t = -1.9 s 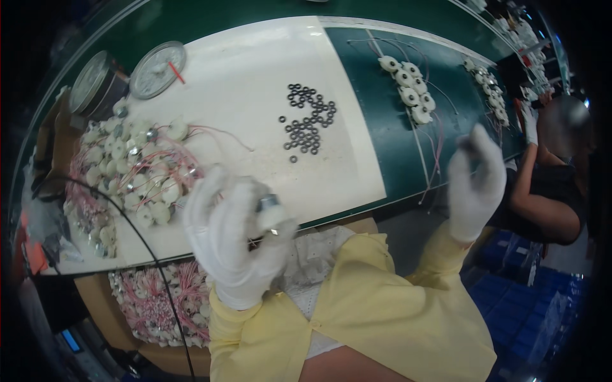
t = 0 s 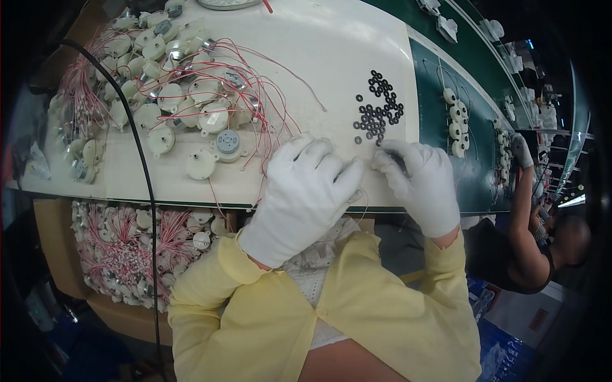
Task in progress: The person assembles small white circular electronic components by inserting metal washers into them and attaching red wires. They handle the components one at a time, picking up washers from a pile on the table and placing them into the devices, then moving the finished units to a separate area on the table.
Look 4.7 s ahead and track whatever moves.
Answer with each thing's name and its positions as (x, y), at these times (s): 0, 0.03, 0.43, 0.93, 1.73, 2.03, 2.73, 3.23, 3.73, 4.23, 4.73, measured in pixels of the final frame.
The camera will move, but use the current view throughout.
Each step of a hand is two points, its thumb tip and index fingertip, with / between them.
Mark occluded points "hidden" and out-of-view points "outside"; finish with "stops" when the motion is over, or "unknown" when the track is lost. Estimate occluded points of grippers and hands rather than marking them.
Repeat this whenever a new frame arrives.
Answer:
white round motor with red wires: (382, 160) (382, 162) (384, 149) (389, 156) (389, 166) (388, 152) (391, 135) (394, 157) (377, 147) (410, 157) (419, 166)
left hand: (351, 196)/(356, 165) (350, 195)/(356, 165) (352, 195)/(358, 162) (352, 195)/(358, 164) (351, 195)/(357, 165) (349, 195)/(358, 165) (350, 195)/(356, 164) (343, 195)/(356, 165) (336, 188)/(354, 160) (330, 190)/(353, 161) (325, 190)/(349, 161)
right hand: (380, 160)/(388, 148) (382, 162)/(389, 150) (382, 150)/(388, 137) (391, 155)/(395, 146) (393, 165)/(397, 151) (390, 154)/(393, 139) (401, 146)/(389, 130) (405, 160)/(391, 148) (390, 150)/(388, 143) (435, 161)/(441, 154) (409, 169)/(425, 165)

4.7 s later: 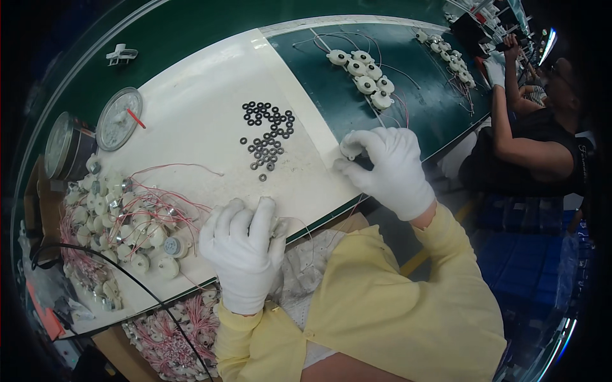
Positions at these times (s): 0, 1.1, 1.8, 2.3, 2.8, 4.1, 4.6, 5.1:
white round motor with red wires: (351, 147) (383, 98) stops
white round motor with red wires: hidden (275, 237) (272, 265) (300, 236) (325, 162) (307, 162) (317, 172) (342, 145)
white round motor with red wires: hidden hidden hidden hidden (195, 265) (217, 254) (216, 255) (212, 257)
left hand: (277, 227)/(269, 198) (275, 235)/(263, 203) (265, 261)/(266, 241) (252, 232)/(241, 214) (198, 256)/(180, 247) (221, 238)/(198, 225) (218, 243)/(196, 228) (216, 241)/(195, 227)
right hand: (342, 157)/(353, 143) (408, 137)/(413, 119) (303, 183)/(287, 155) (286, 190)/(269, 232) (321, 161)/(320, 148) (297, 156)/(308, 155) (310, 172)/(319, 157) (350, 126)/(351, 112)

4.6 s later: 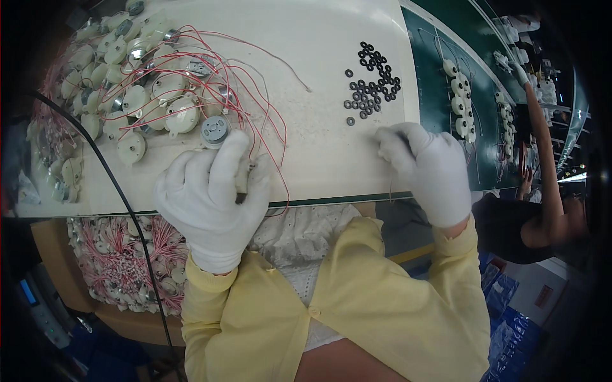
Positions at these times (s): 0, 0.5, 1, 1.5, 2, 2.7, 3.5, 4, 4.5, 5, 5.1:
white round motor with red wires: (387, 148) (415, 139) (455, 144) (459, 145) (464, 146) stops
white round motor with red wires: (242, 179) (235, 179) (221, 197) hidden hidden (383, 130) (374, 119) (387, 147) (426, 141) (446, 137) (455, 138)
white round motor with red wires: (215, 132) (215, 132) (215, 132) (215, 132) (215, 132) (254, 157) (294, 183) (296, 188) (284, 187) (287, 182) (288, 183)
small black washer: (378, 127) (378, 127) (459, 143) (463, 145) stops
left hand: (244, 165)/(240, 134) (245, 161)/(240, 132) (230, 179)/(215, 154) (218, 265)/(171, 202) (382, 252)/(393, 233) (264, 145)/(262, 134) (310, 184)/(277, 174) (318, 188)/(292, 162) (302, 183)/(294, 156) (298, 180)/(293, 152) (298, 181)/(294, 150)
right hand: (380, 144)/(395, 136) (433, 129)/(439, 119) (447, 157)/(447, 151) (457, 155)/(459, 146) (430, 187)/(366, 142) (385, 130)/(383, 116) (373, 122)/(373, 105) (384, 154)/(388, 137) (428, 171)/(424, 154) (440, 134)/(448, 126) (454, 137)/(461, 130)

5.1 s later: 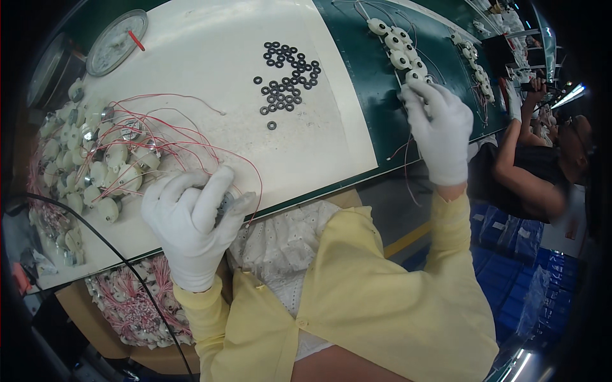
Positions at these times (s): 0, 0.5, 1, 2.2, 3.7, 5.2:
white round motor with red wires: (226, 204) (267, 192) (374, 146) (308, 120) (308, 150) (388, 87)
left hand: (247, 196)/(228, 172) (283, 205)/(291, 188) (155, 170)/(140, 149) (191, 150)/(184, 141) (212, 179)/(200, 143) (198, 175)/(189, 145)
right hand: (406, 95)/(410, 85) (293, 177)/(252, 147) (396, 129)/(346, 114) (312, 113)/(302, 105) (304, 161)/(319, 142) (383, 98)/(380, 96)

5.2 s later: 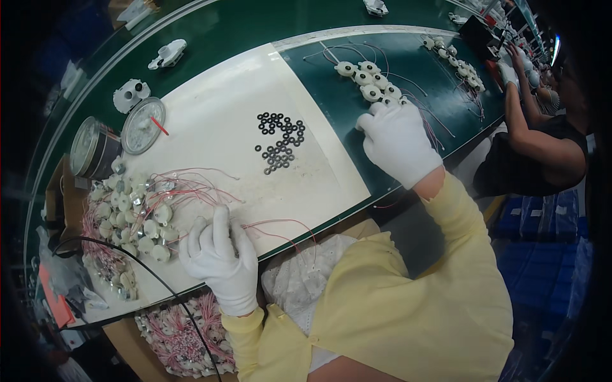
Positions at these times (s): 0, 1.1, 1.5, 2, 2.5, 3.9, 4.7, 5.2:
white round motor with red wires: (368, 122) (383, 114) stops
white round motor with red wires: (232, 239) (293, 232) (315, 229) (354, 212) (383, 179) (382, 166) (374, 160) (342, 163)
bunch of white wired motors: (148, 212) (148, 212) (158, 209) (170, 206) (184, 217) (185, 201) stops
left hand: (229, 226)/(218, 204) (297, 239)/(278, 217) (219, 211)/(191, 184) (186, 175)/(172, 159) (172, 225)/(147, 207) (159, 215)/(142, 202) (213, 234)/(191, 209) (237, 234)/(231, 214)
right hand: (369, 133)/(367, 131) (270, 248)/(256, 243) (313, 201)/(309, 238) (372, 165)/(358, 219) (387, 145)/(363, 175) (385, 133)/(362, 162) (366, 153)/(359, 146) (339, 171)/(339, 153)

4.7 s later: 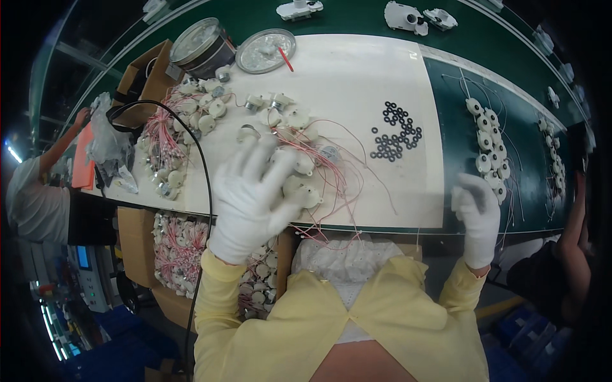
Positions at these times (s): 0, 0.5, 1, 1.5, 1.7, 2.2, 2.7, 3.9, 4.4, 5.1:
white round motor with red wires: (460, 199) (432, 184) (416, 164) (411, 161) (411, 168) (417, 190) (443, 182) (432, 168) (446, 162) (471, 152)
white round motor with red wires: hidden (313, 194) (326, 207) (327, 208) (326, 207) (327, 209) (321, 208) (311, 201) (286, 216) (410, 233)
left hand: (291, 182)/(286, 148) (312, 193)/(320, 173) (325, 205)/(328, 184) (324, 199)/(327, 184) (323, 199)/(327, 183) (322, 207)/(327, 185) (316, 209)/(324, 184) (313, 198)/(320, 179) (295, 209)/(287, 191) (329, 194)/(341, 178)
right hand: (459, 189)/(453, 179) (428, 190)/(434, 175) (419, 166)/(413, 152) (409, 158)/(414, 152) (406, 170)/(418, 162) (413, 188)/(426, 177) (460, 195)/(463, 177) (428, 170)/(438, 163) (455, 151)/(467, 146) (434, 181)/(387, 199)

